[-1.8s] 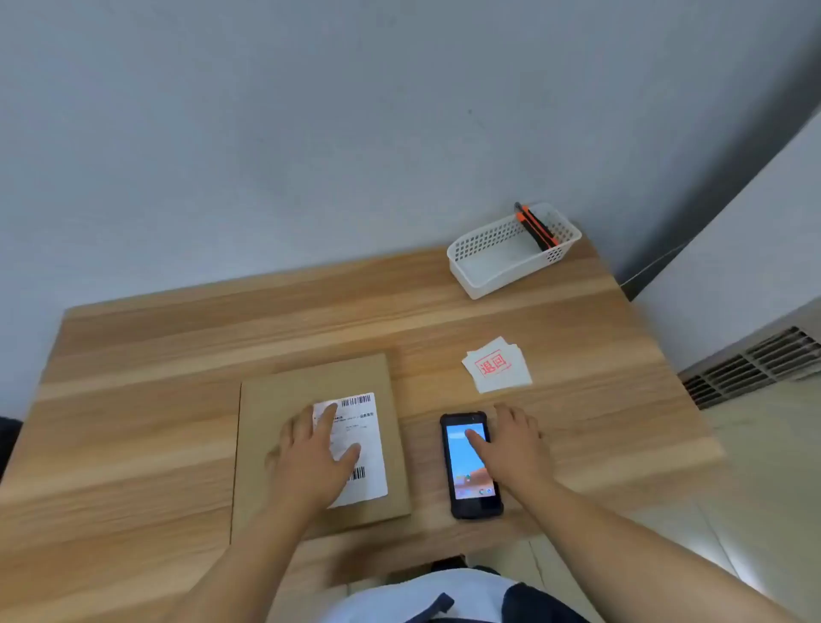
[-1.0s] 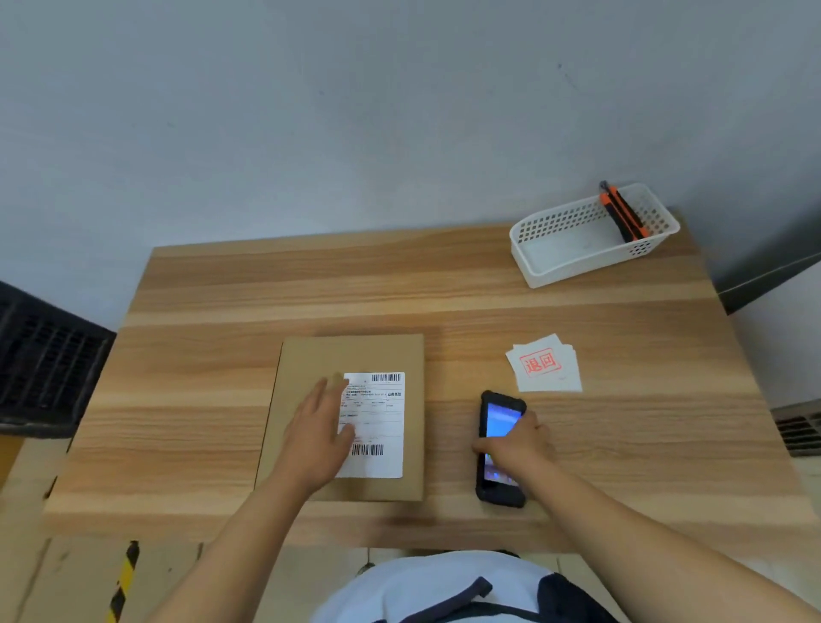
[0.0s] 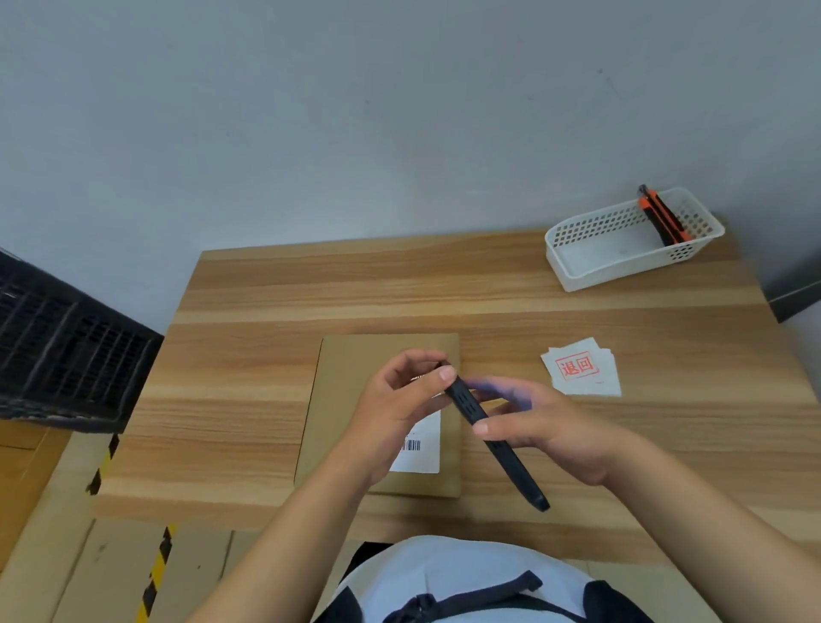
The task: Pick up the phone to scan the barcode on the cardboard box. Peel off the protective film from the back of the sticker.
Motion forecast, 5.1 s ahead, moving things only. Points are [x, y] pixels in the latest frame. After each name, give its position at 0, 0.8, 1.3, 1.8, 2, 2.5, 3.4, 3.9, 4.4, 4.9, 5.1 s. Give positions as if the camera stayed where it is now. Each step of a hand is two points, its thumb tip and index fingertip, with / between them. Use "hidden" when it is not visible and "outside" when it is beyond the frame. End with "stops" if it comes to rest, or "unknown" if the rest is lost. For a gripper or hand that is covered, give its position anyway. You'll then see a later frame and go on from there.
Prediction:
black handheld phone scanner: [493, 435] [451, 472] [446, 529] [463, 540] [481, 543] [522, 486] [540, 478] stops
left hand: [453, 374]/[450, 361] [363, 438]/[371, 369] [354, 458]/[374, 376] [356, 459]/[376, 375] [357, 459]/[376, 373] [374, 454]/[379, 376] [387, 451]/[377, 373] stops
right hand: [474, 429]/[449, 389] [412, 492]/[441, 450] [402, 536]/[437, 493] [416, 544]/[452, 505] [427, 545]/[468, 508] [493, 463]/[525, 461] [512, 444]/[573, 444] [590, 343]/[599, 336] [578, 346]/[598, 346] [608, 355]/[618, 355] [606, 351]/[604, 350]

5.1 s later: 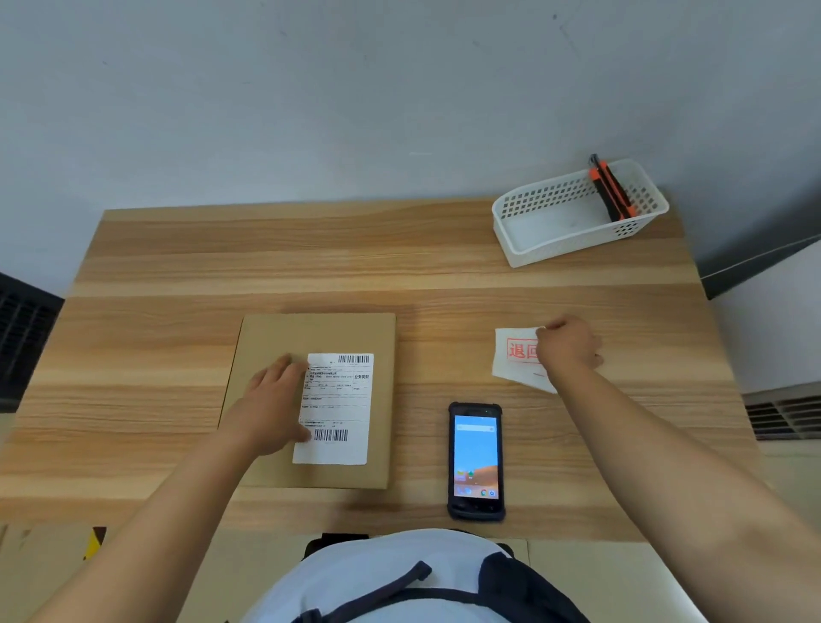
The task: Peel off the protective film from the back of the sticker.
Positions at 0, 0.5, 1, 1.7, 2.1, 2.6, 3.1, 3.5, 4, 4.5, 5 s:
white sticker with red stamp: [526, 349] [510, 370] [485, 369] [276, 364] [182, 359] [136, 369] [82, 374] [53, 344] [2, 350] [11, 354] [37, 423]
left hand: [310, 437]/[303, 360] [450, 374]/[442, 338] [438, 369]/[440, 357] [222, 374]/[238, 345] [130, 362]/[149, 339] [89, 367]/[116, 340] [5, 344]/[25, 321] [45, 424]/[50, 385] outside outside outside
right hand: [546, 331]/[544, 329] [540, 355]/[551, 354] [545, 400]/[556, 386] [320, 392]/[314, 370] [194, 387]/[187, 378] [116, 422]/[129, 413] [108, 434]/[85, 433] [40, 445]/[16, 444] outside [1, 478]/outside [20, 472]/[4, 477]

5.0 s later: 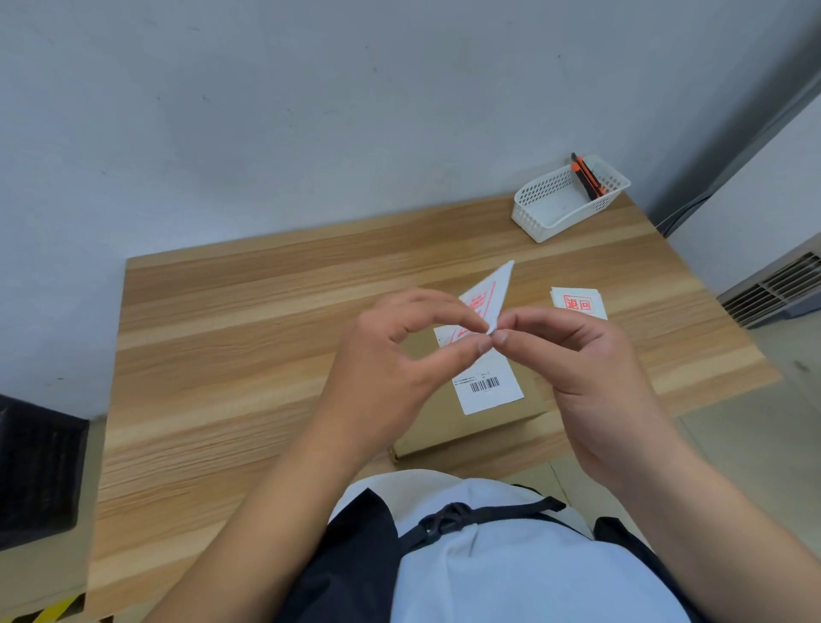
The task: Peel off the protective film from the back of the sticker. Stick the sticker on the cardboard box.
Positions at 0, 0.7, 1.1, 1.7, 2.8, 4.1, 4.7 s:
white sticker with red stamp: [478, 306] [501, 308] [530, 278] [508, 245] [511, 277] [485, 291] [453, 342]
white sticker backing film: hidden [514, 317] [568, 290] [618, 235] [550, 200] [559, 201] [559, 201]
left hand: [493, 341]/[488, 330] [486, 310]/[491, 315] [498, 280]/[506, 281] [485, 244]/[485, 246] [492, 279]/[502, 275] [424, 296]/[425, 293] [421, 351]/[418, 346]
right hand: [493, 336]/[488, 340] [532, 320]/[535, 329] [607, 282]/[614, 285] [644, 232]/[644, 232] [562, 180]/[547, 180] [510, 288]/[507, 285] [489, 339]/[486, 333]

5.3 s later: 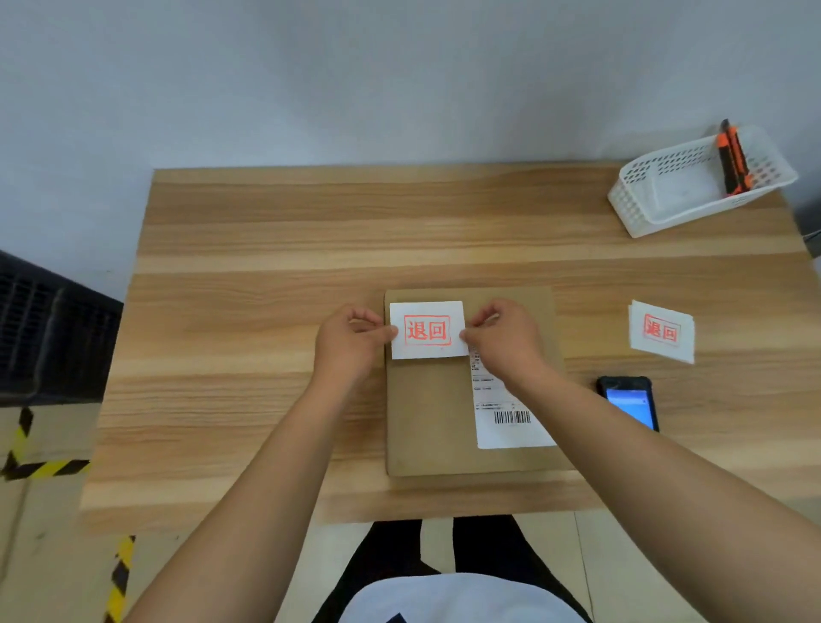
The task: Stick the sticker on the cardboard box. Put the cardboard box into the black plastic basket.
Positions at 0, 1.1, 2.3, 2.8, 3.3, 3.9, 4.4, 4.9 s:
cardboard box with shipping label: [477, 379] [477, 379] [477, 379] [477, 379] [477, 379] [482, 378] [378, 402] outside
white sticker with red stamp: [427, 330] [428, 324] [428, 323] [428, 325] [428, 325] [426, 322] [249, 366] outside
left hand: [396, 332]/[379, 324] [396, 325]/[390, 317] [403, 343]/[395, 300] [373, 363]/[347, 321] [383, 390]/[400, 384] [422, 397]/[411, 389] [288, 536]/[263, 499] outside
right hand: [464, 335]/[470, 326] [466, 331]/[466, 322] [461, 335]/[463, 296] [547, 378]/[581, 327] [580, 400]/[579, 384] [565, 387]/[547, 374] [507, 386]/[493, 378] outside

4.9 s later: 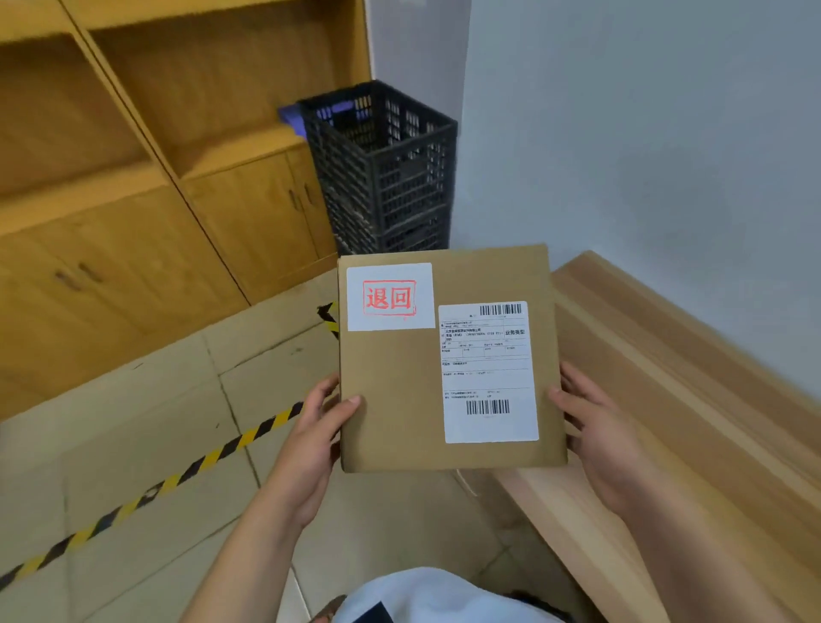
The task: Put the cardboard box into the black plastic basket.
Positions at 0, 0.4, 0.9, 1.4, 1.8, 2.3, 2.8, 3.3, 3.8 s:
cardboard box with shipping label: [450, 358] [323, 331] [261, 227] [257, 181] [268, 130] [322, 91] [367, 94] [378, 144] [383, 165]
white sticker with red stamp: [390, 297] [264, 290] [200, 198] [212, 155] [242, 106] [313, 66] [367, 69] [385, 124] [390, 146]
left hand: [361, 398]/[355, 373] [237, 374]/[227, 353] [194, 257]/[185, 240] [199, 194]/[194, 181] [208, 131]/[209, 124] [273, 73]/[277, 72] [327, 72]/[335, 72] [355, 118]/[358, 123] [367, 140]/[369, 144]
right hand: [551, 393]/[535, 361] [400, 331]/[375, 304] [320, 208]/[310, 188] [307, 171]/[294, 151] [304, 124]/[294, 109] [345, 96]/[340, 87] [378, 93]/[387, 93] [389, 134]/[389, 147] [399, 155]/[392, 168]

